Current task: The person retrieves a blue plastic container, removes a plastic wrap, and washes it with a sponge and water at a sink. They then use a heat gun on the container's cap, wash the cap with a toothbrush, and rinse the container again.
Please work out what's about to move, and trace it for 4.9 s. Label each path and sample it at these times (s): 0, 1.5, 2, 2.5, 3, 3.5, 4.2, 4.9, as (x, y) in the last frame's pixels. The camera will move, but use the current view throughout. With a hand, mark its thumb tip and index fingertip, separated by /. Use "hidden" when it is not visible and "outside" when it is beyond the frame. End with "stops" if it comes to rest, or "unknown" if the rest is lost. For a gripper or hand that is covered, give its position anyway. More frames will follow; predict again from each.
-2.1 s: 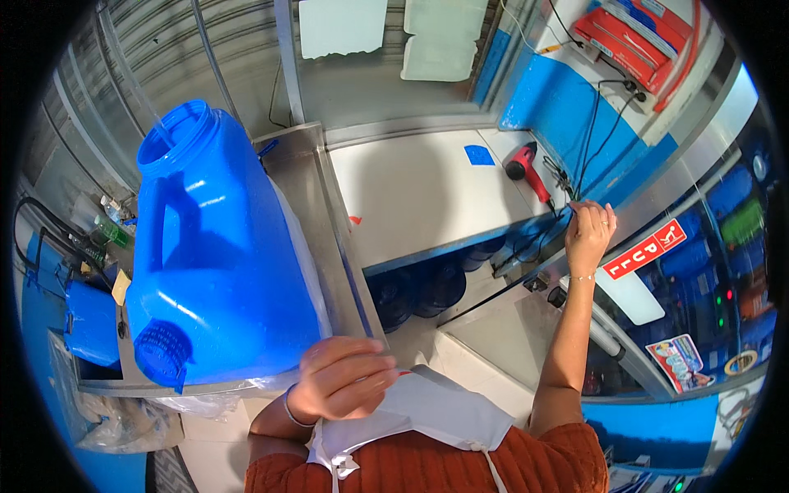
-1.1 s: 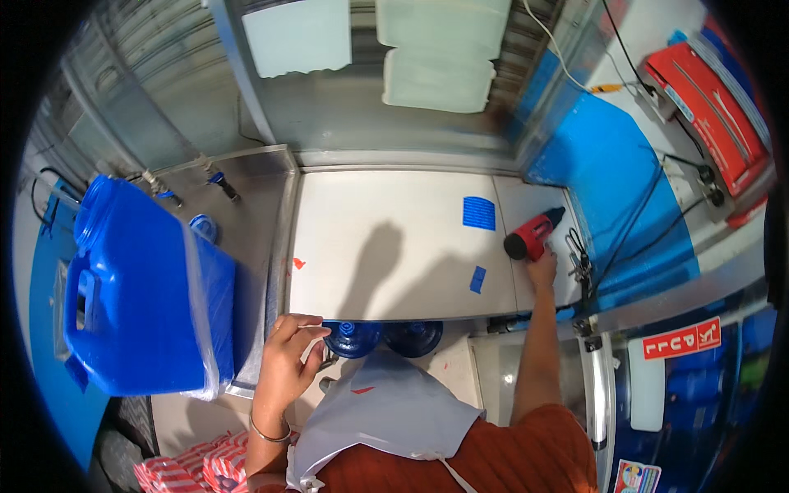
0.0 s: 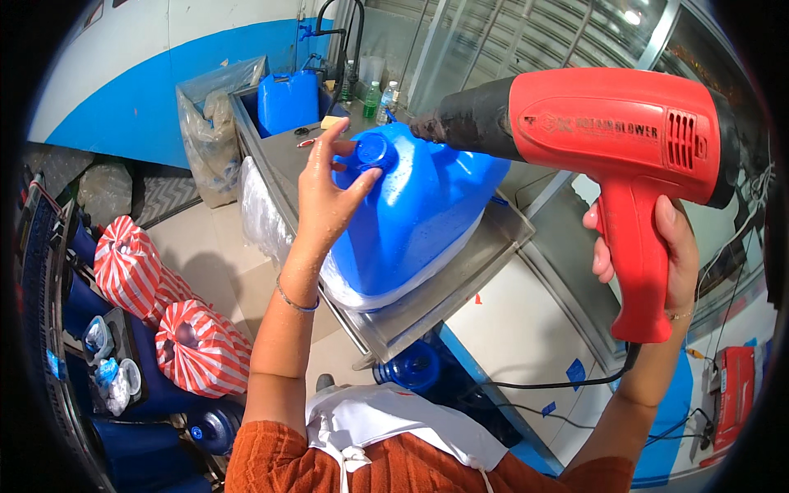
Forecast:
red heat gun: (610, 136) (461, 43) (565, 91) (606, 349) (588, 410) hidden hidden hidden
left hand: (376, 173)/(347, 120) (296, 238)/(273, 191) (339, 249)/(330, 211) (327, 128)/(309, 106) (363, 185)/(325, 152) (388, 350)/(390, 328) (369, 363)/(369, 349) (364, 370)/(363, 357)
right hand: (665, 189)/(606, 186) (574, 2)/(535, 53) (636, 103)/(589, 140) (580, 368)/(595, 354) (574, 415)/(589, 414) (494, 199)/(492, 185) (485, 199)/(483, 193) (483, 201)/(483, 191)

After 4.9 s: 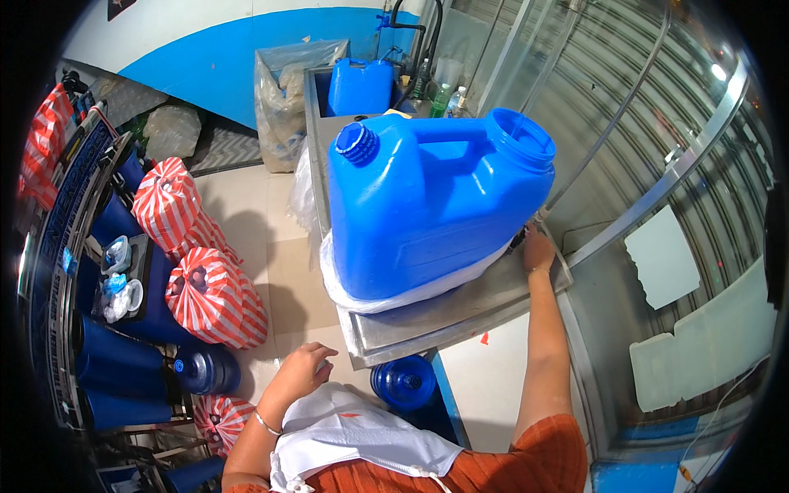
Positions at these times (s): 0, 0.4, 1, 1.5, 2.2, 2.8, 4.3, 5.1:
yellow sponge: (397, 113) (397, 113) (397, 113) (397, 113) (397, 113) (407, 106) (357, 67) (356, 74)
large blue screw lid: hidden hidden hidden hidden (383, 65) (377, 76) (387, 73) (348, 78)
blue faucet handle: hidden (381, 20) (381, 20) (381, 20) (397, 25) stops
blue valve lever: (525, 232) (512, 208) (491, 172) stops
left hand: (329, 368)/(335, 356) (301, 320)/(307, 308) (232, 233)/(238, 223) (254, 139)/(258, 135) (369, 68)/(372, 63) (357, 77)/(359, 78) (370, 76)/(371, 75) (352, 72)/(357, 74)
right hand: (526, 234)/(529, 223) (460, 310)/(454, 310) (275, 196)/(272, 188) (361, 47)/(373, 36) (400, 31)/(409, 30) (404, 110)/(414, 107) (349, 81)/(357, 77) (376, 123)/(377, 128)

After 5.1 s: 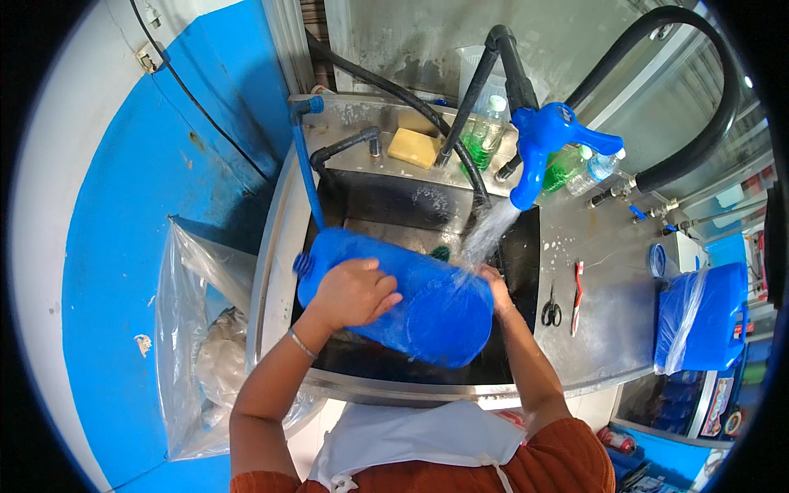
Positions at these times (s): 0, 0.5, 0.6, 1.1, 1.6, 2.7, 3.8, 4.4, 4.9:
blue plastic water container: (397, 297) (374, 264) (373, 266) (375, 273) (377, 286) (399, 302) (386, 311) (382, 313) (380, 316)
yellow sponge: (377, 276) (392, 283) (437, 260) (446, 233) (420, 218) (568, 219) (578, 269) stops
large blue screw lid: (446, 320) (317, 309) (314, 311) (318, 328) (311, 331) (322, 331) (321, 318) (314, 320) (316, 327)
small blue spout cap: (302, 264) (351, 176) (340, 179) (339, 188) hidden (462, 250) (466, 245) (482, 210) (469, 233)
left hand: (395, 293)/(392, 277) (340, 211)/(332, 225) (333, 213)/(326, 226) (333, 226)/(322, 240) (384, 251)/(363, 248) (427, 292)/(411, 275) (428, 281)/(407, 265) (416, 277)/(397, 258) (417, 285)/(398, 265)
right hand: (473, 268)/(463, 263) (399, 286)/(399, 259) (418, 289)/(421, 266) (426, 218)/(414, 216) (416, 221)/(407, 208) (567, 219)/(572, 217) (465, 254)/(454, 237) (476, 217)/(465, 196) (487, 217)/(448, 220)

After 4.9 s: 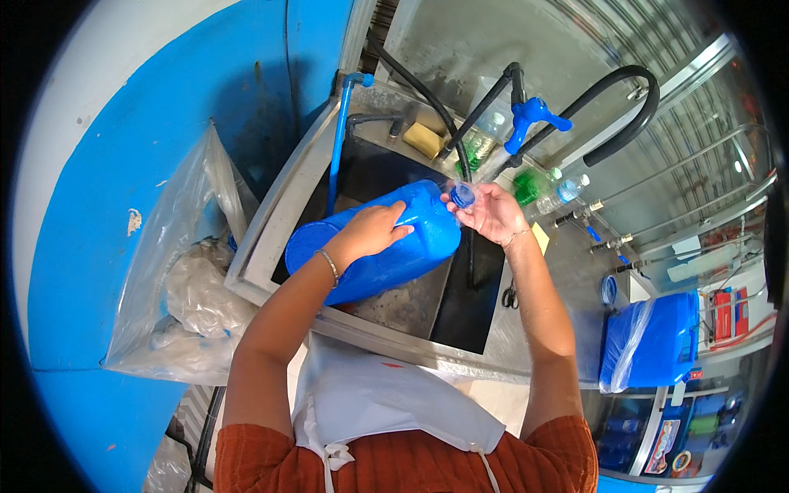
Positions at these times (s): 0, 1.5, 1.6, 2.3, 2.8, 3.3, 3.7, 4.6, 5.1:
blue plastic water container: (376, 246) (395, 245) (395, 245) (405, 233) (405, 229) (403, 229) (407, 227) (422, 252) (419, 254)
large blue screw lid: (312, 250) (334, 228) (335, 227) (343, 211) (341, 218) (341, 220) (343, 224) (469, 197) (475, 202)
small blue spout cap: (461, 196) (475, 227) (475, 227) (478, 211) hidden hidden hidden hidden (378, 275)
left hand: (411, 230)/(397, 214) (435, 239)/(425, 222) (436, 240)/(426, 222) (443, 220)/(433, 203) (436, 201)/(423, 187) (437, 203)/(424, 187) (441, 205)/(428, 187) (448, 252)/(458, 229) (435, 247)/(453, 228)
right hand: (477, 185)/(447, 184) (468, 216)/(476, 217) (468, 218)/(476, 217) (385, 256)/(367, 243) (403, 244)/(382, 240) (409, 238)/(399, 235) (412, 239)/(401, 242) (431, 201)/(458, 163) (443, 212)/(461, 174)

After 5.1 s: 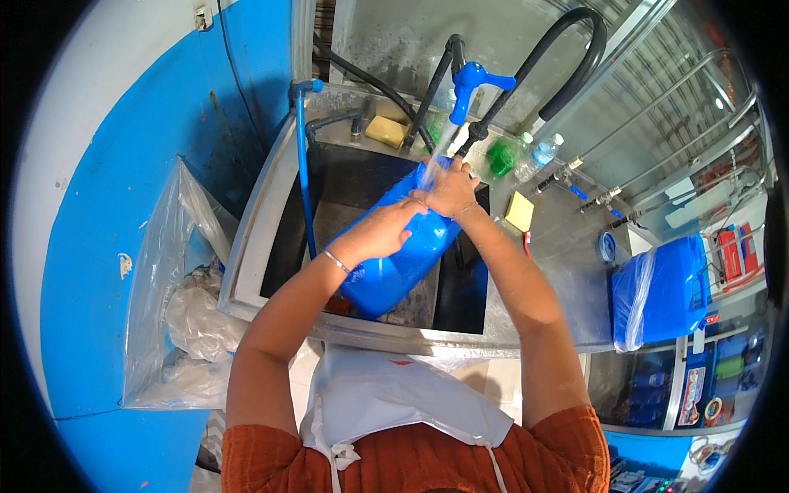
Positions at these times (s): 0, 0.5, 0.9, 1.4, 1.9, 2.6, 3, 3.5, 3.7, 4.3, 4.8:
blue plastic water container: (397, 244) (377, 249) (377, 253) (375, 259) (356, 237) (325, 233) stops
large blue screw lid: (445, 182) (428, 226) (421, 232) (419, 258) (420, 215) (415, 224) (415, 228) (432, 251) (418, 231) (401, 244) (416, 204)
small blue spout cap: (354, 272) hidden hidden hidden hidden (277, 290) stops
black scissors: (502, 266) (502, 266) (502, 266) (502, 266) (502, 266) (490, 248) (443, 222) (494, 241) (507, 246) (512, 262) (512, 262)
blue plastic seal ring: hidden hidden hidden hidden hidden (421, 225) (423, 228) (440, 249) (425, 230) (411, 225) (407, 278)
left hand: (410, 235)/(424, 212) (379, 227)/(369, 210) (376, 232)/(368, 216) (371, 256)/(365, 235) (325, 212)/(307, 206) (406, 209)/(406, 207) (406, 211)/(407, 208) (422, 232)/(417, 225) (404, 215)/(405, 213) (399, 232)/(401, 219) (413, 218)/(412, 198)
right hand: (415, 198)/(426, 157) (425, 244)/(389, 211) (439, 255)/(406, 233) (431, 294)/(401, 261) (439, 198)/(435, 191) (478, 267)/(487, 242) (434, 233)/(439, 220) (462, 216)/(469, 213) (500, 250)/(507, 243) (414, 213)/(415, 208) (424, 291)/(426, 292)

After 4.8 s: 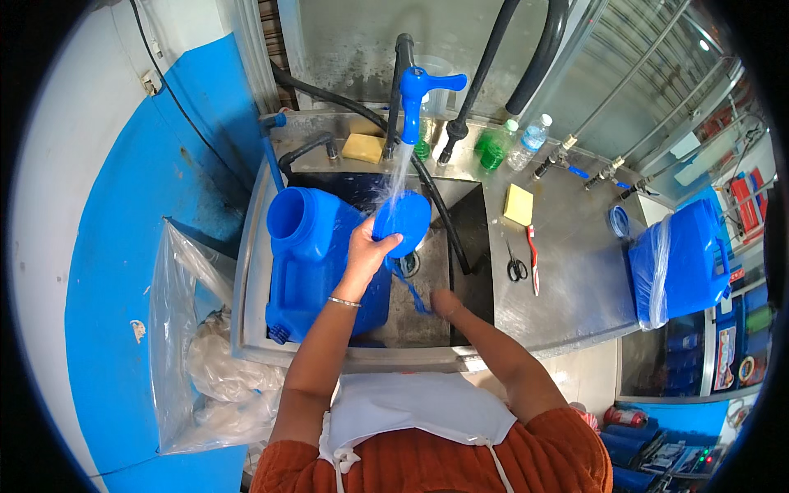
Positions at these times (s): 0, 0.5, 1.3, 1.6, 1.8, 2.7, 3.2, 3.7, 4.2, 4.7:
yellow sponge: (518, 205) (515, 196) (398, 213) (458, 237) (494, 199) (503, 196) stops
large blue screw lid: (402, 223) (404, 227) (395, 239) (426, 240) (421, 219) (390, 223) (391, 221) (401, 218) (395, 204) (400, 209)
red and white toothbrush: (534, 259) (534, 259) (534, 259) (534, 259) (516, 252) (407, 211) (402, 219) (417, 208) (433, 237) (433, 227)
blue plastic seal ring: (413, 292) (406, 318) stops
left hand: (401, 238)/(397, 218) (401, 245)/(396, 238) (403, 249)/(402, 235) (420, 246)/(418, 232) (401, 205)/(410, 197) (390, 236)/(386, 227) (391, 234)/(388, 226) (394, 233)/(390, 218) (361, 201)/(383, 193) (374, 213)/(387, 208)
right hand: (435, 300)/(437, 300) (504, 203)/(518, 186) (413, 211)/(404, 212) (455, 208)/(447, 213) (499, 193)/(507, 189) (423, 221)/(420, 215) (430, 212)/(433, 212) (443, 203)/(444, 204) (431, 240)/(430, 242) (438, 233)/(439, 230)

